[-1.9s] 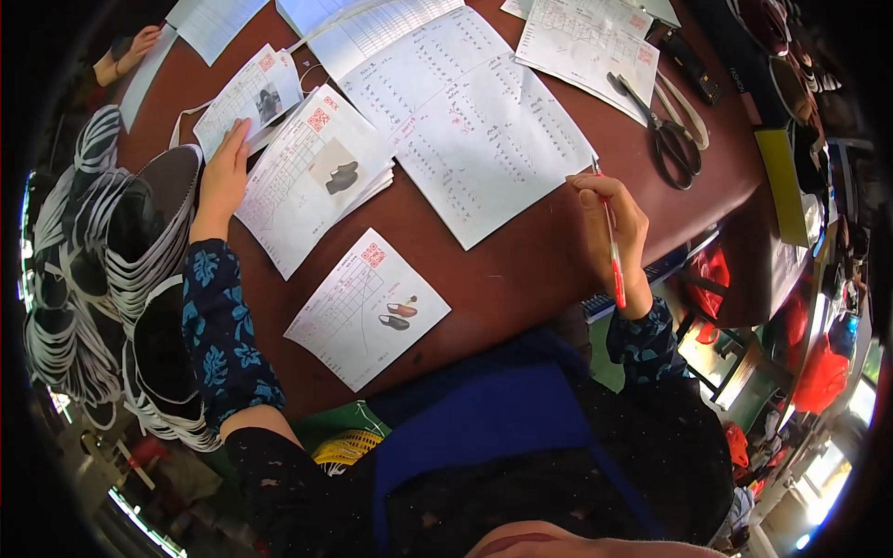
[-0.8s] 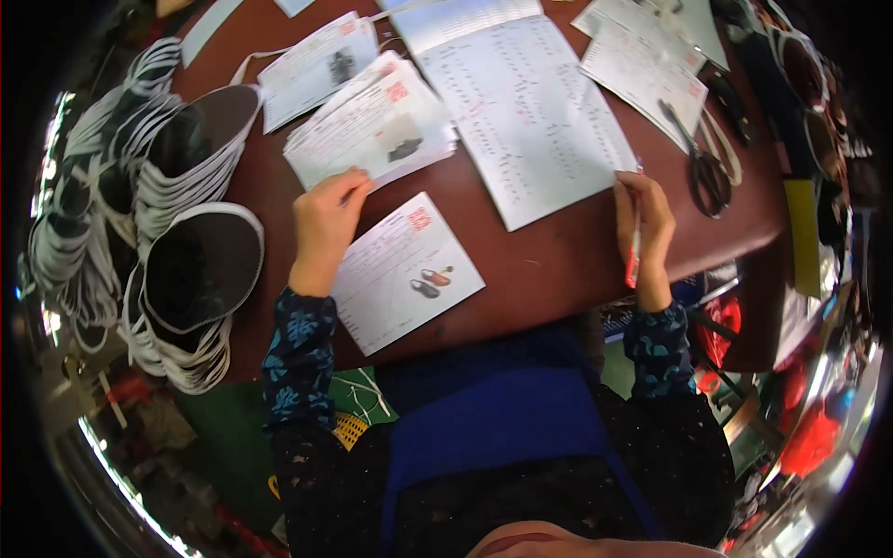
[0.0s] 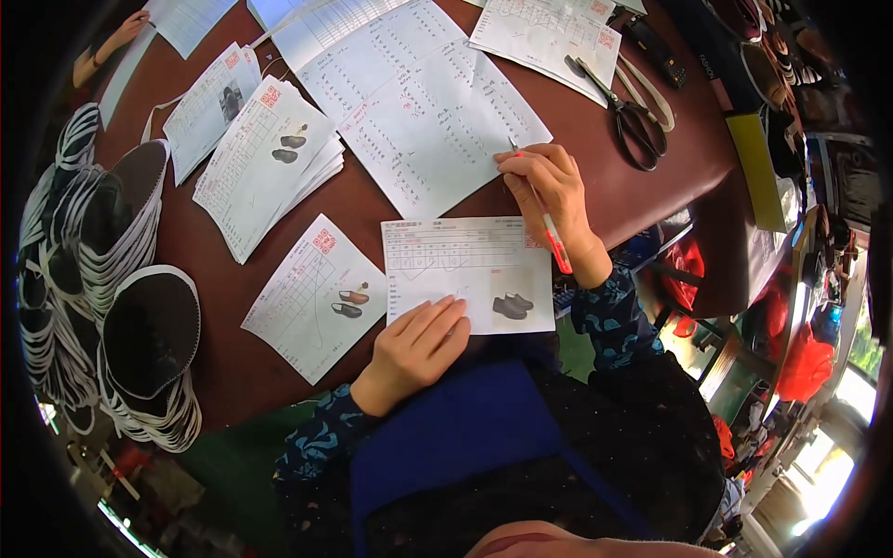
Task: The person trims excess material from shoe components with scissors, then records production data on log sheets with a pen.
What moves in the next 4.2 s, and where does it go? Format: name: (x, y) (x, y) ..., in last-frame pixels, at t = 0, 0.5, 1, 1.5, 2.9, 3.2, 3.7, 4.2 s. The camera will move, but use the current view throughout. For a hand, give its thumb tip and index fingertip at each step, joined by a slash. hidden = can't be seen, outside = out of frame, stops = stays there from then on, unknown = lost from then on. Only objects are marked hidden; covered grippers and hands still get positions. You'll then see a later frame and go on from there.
red pen: (543, 212) (566, 243) (530, 245) (535, 242) (547, 216) (548, 214) (613, 222) (601, 218)
production card with black shoes picture: (469, 275) (488, 261) (495, 260) (492, 261) stops
left hand: (454, 331)/(459, 323) (488, 317)/(494, 308) (486, 316)/(497, 302) stops
right hand: (509, 175)/(510, 167) (532, 205)/(524, 177) (465, 232)/(478, 231) (471, 227)/(487, 241) (503, 189)/(512, 219) (510, 185)/(509, 214) (581, 182)/(586, 171) (568, 180)/(573, 170)

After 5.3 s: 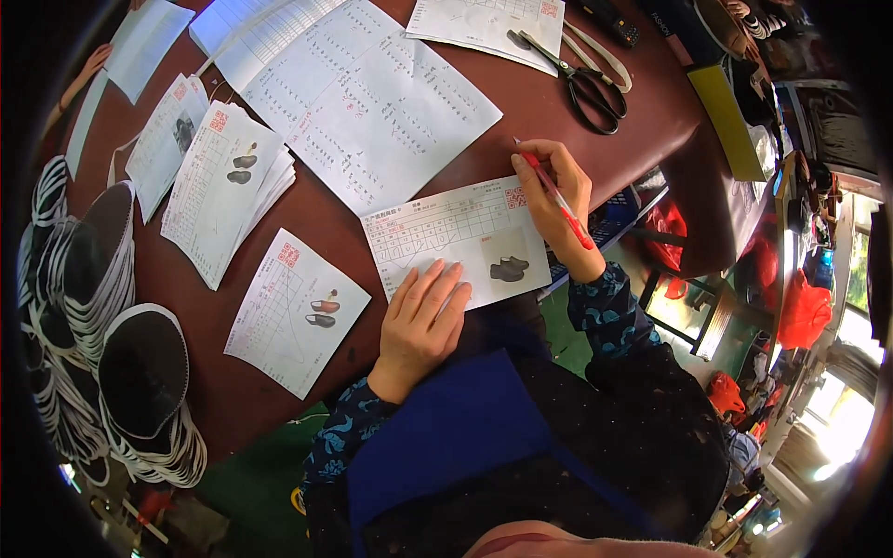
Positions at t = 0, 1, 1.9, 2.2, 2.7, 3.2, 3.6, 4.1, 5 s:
red pen: (555, 195) (517, 205) (520, 211) (524, 207) (541, 204) (530, 208) (482, 196) (473, 208) (479, 203)
right hand: (519, 160)/(526, 149) (445, 212)/(476, 219) (450, 193)/(478, 209) (454, 191)/(482, 205) (480, 183)/(499, 200) (461, 198)/(478, 207) (416, 199)/(445, 211) stops

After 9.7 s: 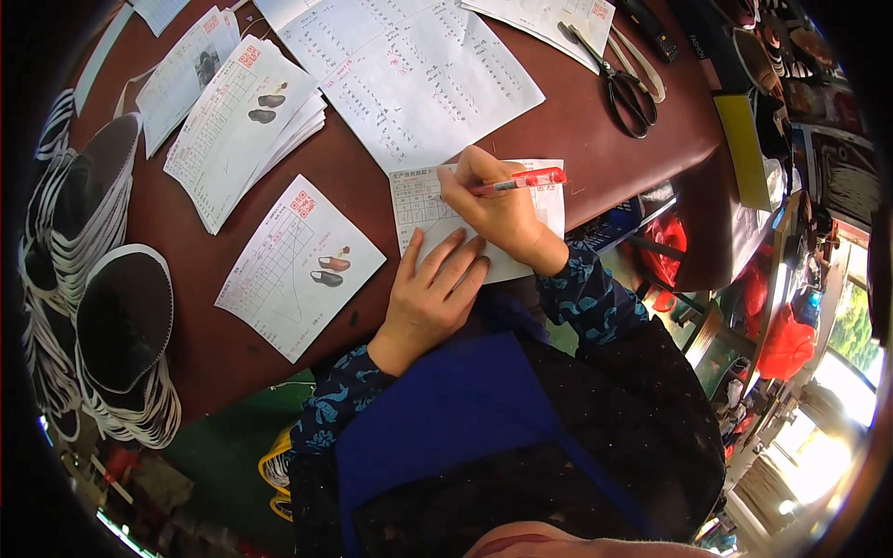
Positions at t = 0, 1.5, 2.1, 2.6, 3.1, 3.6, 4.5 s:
red pen: (507, 184) (554, 65) (598, 73) (625, 190) (586, 211) (605, 93) (543, 40)
left hand: (472, 277)/(480, 261) (506, 166)/(503, 96) (503, 166)/(492, 110) (461, 300)/(466, 285) (461, 282)/(462, 250) (478, 222)/(473, 202) (450, 101)/(457, 98)
right hand: (435, 176)/(465, 184) (492, 57)/(515, 72) (550, 36)/(552, 53) (604, 149)/(595, 137) (551, 172)/(552, 157) (536, 68)/(551, 82) (483, 41)/(503, 52)

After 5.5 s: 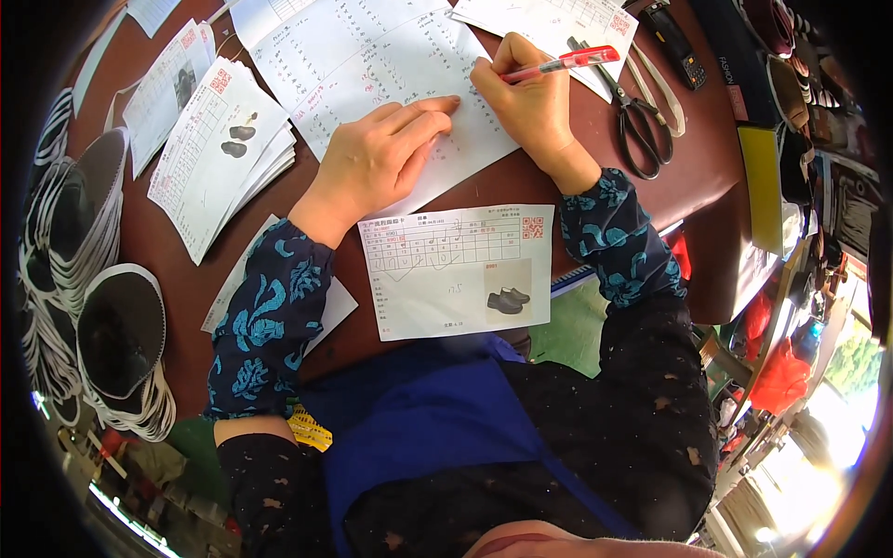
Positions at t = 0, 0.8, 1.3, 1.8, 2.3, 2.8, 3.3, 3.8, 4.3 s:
red pen: (547, 67) (545, 70) (581, 87) (569, 88) (567, 88) (556, 86) (575, 78) (646, 209) (604, 281)
left hand: (432, 133)/(443, 128) (433, 133)/(444, 129) (428, 138)/(451, 128) (429, 139)/(469, 125) (429, 140)/(469, 125) (428, 139)/(468, 124) (430, 136)/(470, 122) (403, 159)/(424, 145) (445, 318)/(460, 298)
right hand: (479, 67)/(506, 80) (473, 71)/(498, 84) (501, 77)/(528, 96) (494, 79)/(521, 96) (492, 81)/(519, 98) (484, 82)/(512, 99) (499, 78)/(519, 92) (627, 143)/(623, 137) (590, 230)/(591, 220)

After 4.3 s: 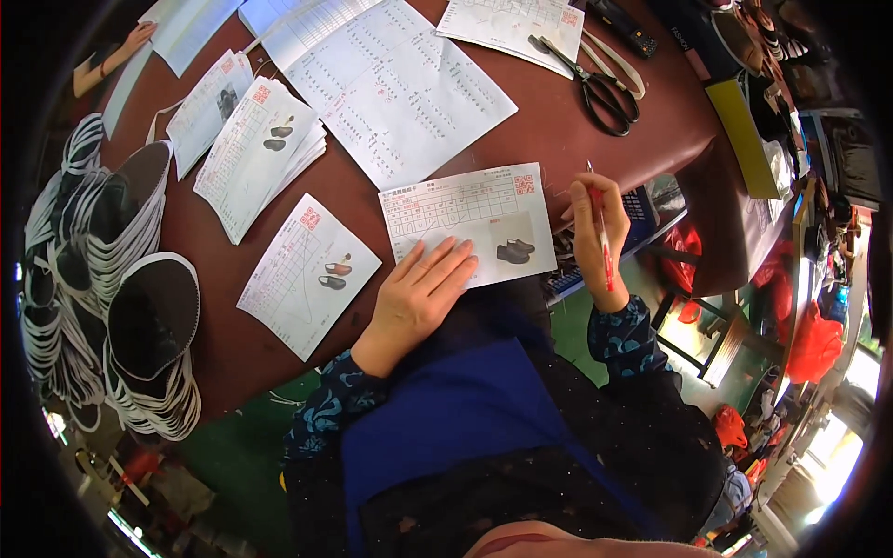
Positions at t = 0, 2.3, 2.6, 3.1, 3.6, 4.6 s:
red pen: (601, 230) (530, 86) (567, 85) (596, 197) (594, 168) (532, 151)
production card with black shoes picture: (467, 227) (468, 237) (468, 237) (470, 232) (453, 180) (217, 113)
right hand: (577, 185)/(578, 179) (476, 91)/(499, 101) (521, 57)/(518, 66) (561, 159)/(562, 145) (528, 151)/(533, 129) (497, 116)/(502, 108)

